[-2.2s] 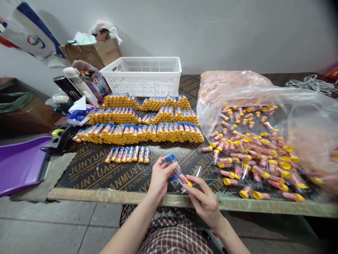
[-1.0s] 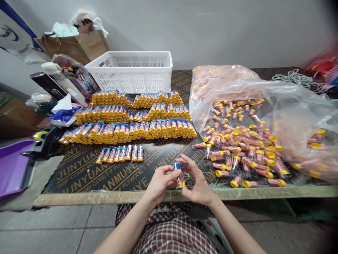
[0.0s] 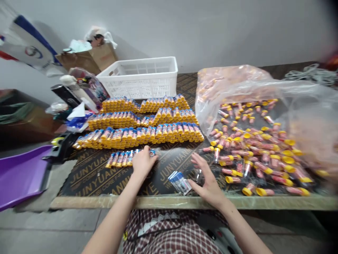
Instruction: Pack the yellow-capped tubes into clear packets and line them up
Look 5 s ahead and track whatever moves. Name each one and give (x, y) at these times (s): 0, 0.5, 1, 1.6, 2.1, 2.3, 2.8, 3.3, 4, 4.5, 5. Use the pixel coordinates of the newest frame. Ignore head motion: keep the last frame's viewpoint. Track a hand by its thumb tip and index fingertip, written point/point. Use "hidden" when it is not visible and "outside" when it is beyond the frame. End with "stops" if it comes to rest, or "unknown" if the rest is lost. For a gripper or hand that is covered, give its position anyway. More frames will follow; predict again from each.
yellow-capped pink tube: (208, 150) (208, 149) (205, 170) (198, 171) (193, 172) (191, 173) (189, 182) (193, 186) (158, 154) (158, 159) (158, 159)
clear packet with blue top: hidden (184, 184) (184, 183) (178, 169) (172, 164) (173, 164) (186, 174) (190, 181) (159, 153) (158, 157) (158, 157)
left hand: (158, 155)/(152, 152) (158, 156)/(153, 153) (180, 176)/(178, 178) (177, 169)/(169, 167) (172, 160)/(170, 163) (171, 160)/(169, 164) (190, 173)/(187, 168) (194, 181)/(193, 177) (160, 157)/(157, 153) (178, 176)/(176, 177) (178, 174)/(175, 175)
right hand: (193, 178)/(193, 157) (209, 150)/(207, 148) (202, 170)/(202, 165) (204, 177)/(200, 170) (200, 183)/(196, 175) (198, 185)/(193, 176) (197, 186)/(196, 166) (197, 195)/(193, 166) (202, 178)/(201, 159) (230, 160)/(226, 156) (207, 170)/(207, 164)

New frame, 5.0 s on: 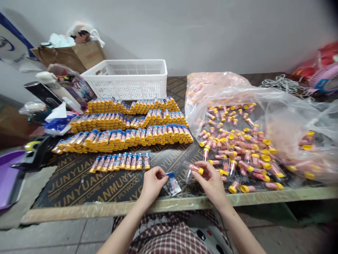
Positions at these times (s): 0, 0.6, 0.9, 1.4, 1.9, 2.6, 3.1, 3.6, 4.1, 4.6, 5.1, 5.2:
yellow-capped pink tube: (195, 169) (184, 172) (181, 176) (175, 182) (180, 188) (153, 159) stops
clear packet with blue top: (172, 181) (167, 168) (164, 165) (171, 173) (178, 182) (153, 157) stops
yellow-capped pink tube: hidden hidden hidden hidden hidden hidden (213, 171) (204, 169) (188, 171) (184, 174) (176, 175) (178, 175)
clear packet with blue top: hidden hidden hidden hidden hidden hidden (172, 184) (175, 182) (161, 168) (164, 165) stops
left hand: (167, 176)/(164, 177) (165, 164)/(163, 165) (160, 161)/(159, 164) (174, 171)/(171, 166) (181, 178)/(180, 177) (155, 156)/(149, 151) (169, 175)/(168, 177) (171, 173)/(167, 176) (168, 166)/(165, 163) (164, 162)/(161, 165) (164, 161)/(163, 164) (164, 161)/(163, 163)
right hand: (195, 171)/(195, 165) (192, 181)/(189, 172) (189, 188)/(186, 176) (184, 188)/(180, 172) (186, 196)/(181, 167) (207, 169)/(204, 164) (211, 170)/(210, 168) (203, 170)/(201, 164) (193, 178)/(192, 168) (190, 185)/(189, 175) (184, 187)/(180, 179) (185, 187)/(181, 178)

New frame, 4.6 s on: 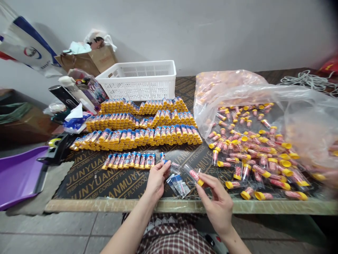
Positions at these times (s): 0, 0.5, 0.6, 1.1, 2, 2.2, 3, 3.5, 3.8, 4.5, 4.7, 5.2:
yellow-capped pink tube: (194, 176) (185, 176) (187, 176) (183, 178) (190, 189) (187, 185) (166, 159) stops
clear packet with blue top: (172, 165) (173, 165) (173, 164) (172, 168) (188, 183) (185, 179) (167, 157) stops
yellow-capped pink tube: hidden hidden hidden hidden hidden hidden hidden (218, 155) (209, 169) (194, 172) (191, 174) (181, 178)
clear packet with blue top: hidden hidden hidden hidden hidden hidden hidden (183, 184) (183, 184) (174, 164) (172, 164) (174, 169)
left hand: (172, 162)/(169, 165) (172, 161)/(171, 164) (173, 161)/(172, 163) (177, 165)/(173, 164) (192, 182)/(191, 179) (189, 176)/(187, 176) (172, 162)/(167, 160) (175, 178)/(176, 181) (175, 180)/(174, 183) (172, 161)/(169, 162) (169, 159)/(168, 162) (174, 165)/(173, 166)
right hand: (200, 187)/(198, 177) (193, 189)/(189, 180) (194, 189)/(190, 179) (193, 193)/(185, 182) (194, 198)/(192, 168) (191, 195)/(194, 166) (213, 158)/(215, 153) (213, 159)/(213, 146) (205, 170)/(203, 165) (200, 184)/(196, 174) (199, 186)/(194, 175) (193, 191)/(184, 180)

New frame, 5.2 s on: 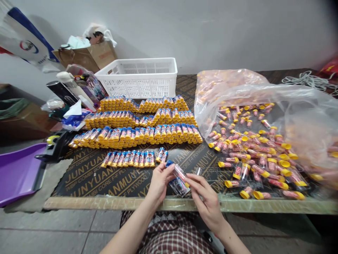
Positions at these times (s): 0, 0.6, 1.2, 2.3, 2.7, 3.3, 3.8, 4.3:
yellow-capped pink tube: (182, 177) (188, 190) (172, 160) (166, 159) (169, 158) stops
clear packet with blue top: (175, 169) (186, 184) (173, 157) (165, 156) stops
yellow-capped pink tube: hidden hidden hidden hidden hidden (222, 160) (203, 172) (193, 174)
clear packet with blue top: hidden hidden hidden hidden (180, 184) (181, 184) (180, 162) (178, 163)
left hand: (175, 165)/(173, 165) (190, 182)/(190, 181) (156, 156)/(164, 151) (159, 171)/(162, 159) (176, 177)/(173, 179) (178, 175)/(174, 177) (182, 161)/(178, 161) (178, 158)/(176, 161)
right hand: (193, 190)/(184, 179) (193, 198)/(190, 169) (175, 165)/(169, 146) (171, 162)/(165, 152) (214, 165)/(210, 157) (224, 164)/(216, 155) (212, 183)/(210, 174) (203, 187)/(200, 177)

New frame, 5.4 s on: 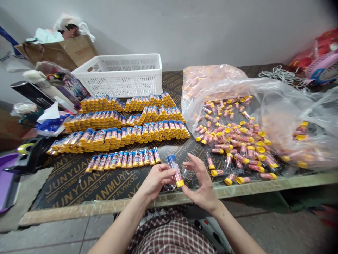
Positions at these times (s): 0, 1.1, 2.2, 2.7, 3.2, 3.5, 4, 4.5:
yellow-capped pink tube: (178, 177) (184, 181) (158, 155) stops
clear packet with blue top: (174, 167) (182, 175) (164, 152) stops
yellow-capped pink tube: (210, 162) (210, 162) (210, 162) (204, 163) (187, 169) (183, 172) (172, 174) (174, 181)
clear packet with blue top: hidden hidden (170, 178) (170, 178) (164, 166) (164, 163) (163, 165) (172, 174)
left hand: (179, 171)/(179, 171) (186, 175)/(183, 176) (165, 170)/(162, 172) (162, 173)/(163, 174) (167, 168)/(160, 161) (162, 159)/(161, 160) (163, 158)/(163, 161) (178, 174)/(178, 173)
right hand: (186, 183)/(191, 158) (189, 190)/(184, 161) (209, 164)/(212, 155) (207, 165)/(206, 160) (195, 176)/(193, 167) (191, 183)/(187, 175) (185, 185)/(176, 178) (182, 186)/(179, 163)

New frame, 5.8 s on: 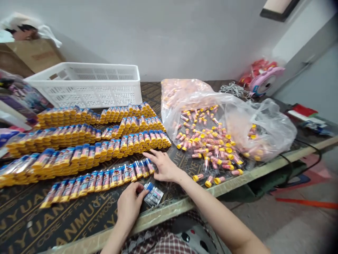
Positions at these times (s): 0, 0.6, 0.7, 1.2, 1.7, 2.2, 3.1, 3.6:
yellow-capped pink tube: hidden hidden hidden hidden (181, 145) (172, 168) (159, 191) (163, 196)
clear packet with blue top: (154, 193) (154, 193) (154, 193) (155, 193) (152, 184) (147, 176) (156, 184) (161, 191)
left hand: (146, 189)/(144, 192) (148, 188)/(145, 192) (149, 188)/(147, 191) (151, 189)/(146, 194) (153, 183)/(149, 181) (144, 171)/(143, 173) (158, 183)/(157, 178) (163, 187)/(163, 186)
right hand: (157, 171)/(146, 152) (179, 137)/(182, 132) (181, 139)/(183, 135) (187, 158)/(187, 150) (184, 145)/(181, 142) (177, 173)/(175, 167) (168, 195)/(163, 175) (170, 204)/(161, 177)

